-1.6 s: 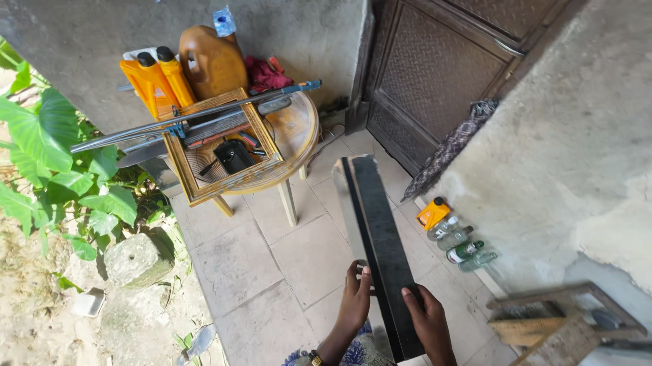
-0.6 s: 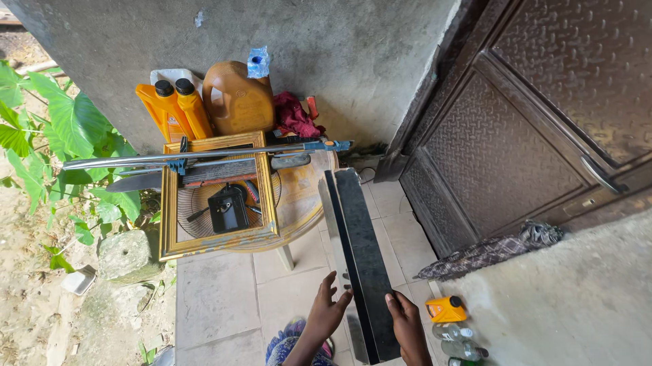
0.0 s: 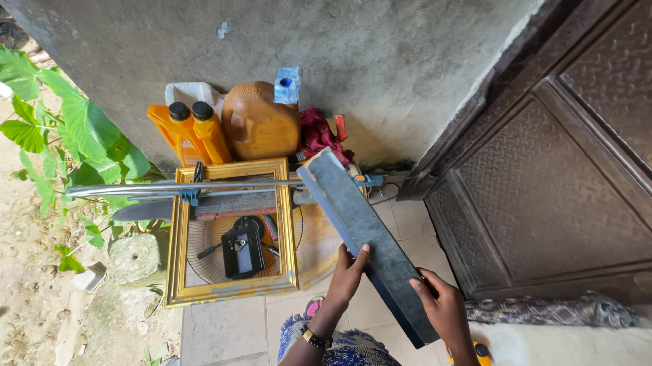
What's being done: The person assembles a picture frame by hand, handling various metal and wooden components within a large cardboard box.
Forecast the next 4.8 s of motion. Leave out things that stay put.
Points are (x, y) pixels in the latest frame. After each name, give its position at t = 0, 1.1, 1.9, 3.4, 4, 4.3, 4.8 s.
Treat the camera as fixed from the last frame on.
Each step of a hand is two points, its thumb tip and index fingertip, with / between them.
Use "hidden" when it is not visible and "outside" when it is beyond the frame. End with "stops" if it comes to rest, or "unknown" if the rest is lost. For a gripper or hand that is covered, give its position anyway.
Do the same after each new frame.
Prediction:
long black panel: (369, 244) (253, 202) (231, 207) stops
gold picture frame: (232, 232) (232, 232) (232, 232) (242, 229) (265, 224) (265, 223) (256, 223)
left hand: (366, 247)/(358, 241) (286, 215)/(260, 217) (255, 218)/(239, 222) (268, 273)/(254, 291) (300, 263)/(289, 282) (299, 262)/(277, 286) (290, 233)/(265, 244)
right hand: (413, 281)/(418, 273) (300, 184)/(297, 174) (265, 213)/(259, 203) (292, 219)/(292, 209) (287, 210)/(282, 199) (289, 212)/(284, 200) (297, 210)/(288, 200)

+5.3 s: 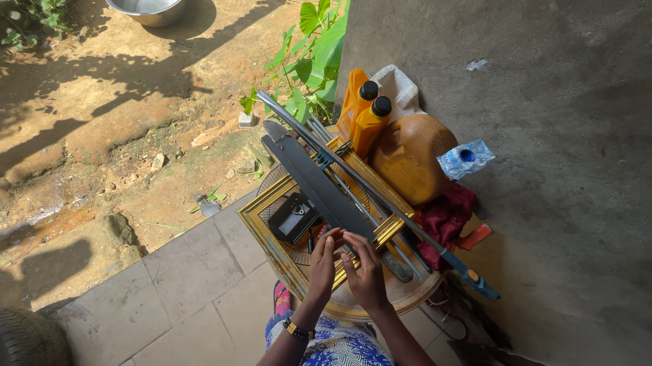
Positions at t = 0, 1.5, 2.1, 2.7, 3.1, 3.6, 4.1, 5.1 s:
left hand: (329, 238)/(341, 230) (100, 365)/(122, 356) outside outside outside outside outside outside
right hand: (344, 254)/(345, 236) (153, 332)/(144, 348) outside outside outside outside outside outside

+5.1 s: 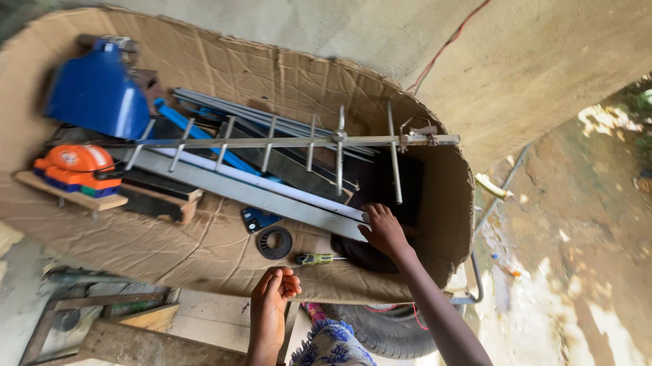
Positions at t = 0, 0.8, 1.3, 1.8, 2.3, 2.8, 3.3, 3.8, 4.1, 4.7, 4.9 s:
long grey metal strip: (244, 193) (249, 199) (249, 206) (263, 216) (283, 220) (315, 233) (332, 235) (292, 248) (275, 266) outside outside
left hand: (276, 273)/(290, 275) (328, 226)/(326, 229) (322, 231)/(326, 234) (319, 243)/(323, 241) (270, 219)/(283, 213) (320, 245)/(328, 234) (319, 257)/(316, 249) (278, 242)/(291, 233) (261, 269)/(268, 254) outside outside
right hand: (360, 226)/(364, 205) (364, 227)/(367, 215) (363, 222)/(366, 209) (325, 259)/(321, 219) (357, 271)/(350, 229) (300, 246)/(304, 211) (344, 250)/(331, 224) (363, 269)/(336, 239) (318, 278)/(304, 255) outside outside

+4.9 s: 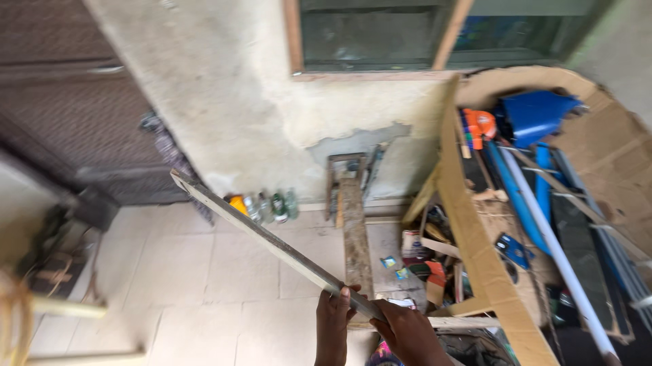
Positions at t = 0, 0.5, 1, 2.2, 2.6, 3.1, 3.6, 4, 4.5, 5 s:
long grey metal strip: (341, 291) (235, 334) (197, 260) (108, 192) (136, 172) (149, 145) (156, 140) (164, 130) stops
left hand: (344, 287)/(348, 286) (234, 329)/(244, 324) (134, 303)/(148, 296) (75, 203)/(50, 184) (118, 175)/(114, 164) (137, 164)/(133, 147) (141, 163)/(147, 156) (143, 144)/(148, 141) (147, 142)/(152, 139) (147, 145)/(153, 143)
right hand: (374, 321)/(377, 308) (275, 339)/(271, 323) (205, 257)/(191, 260) (124, 211)/(129, 206) (140, 185)/(145, 178) (155, 144)/(156, 140) (167, 133)/(169, 130) (169, 124)/(173, 125) (178, 123)/(180, 116) (172, 118)/(174, 117)

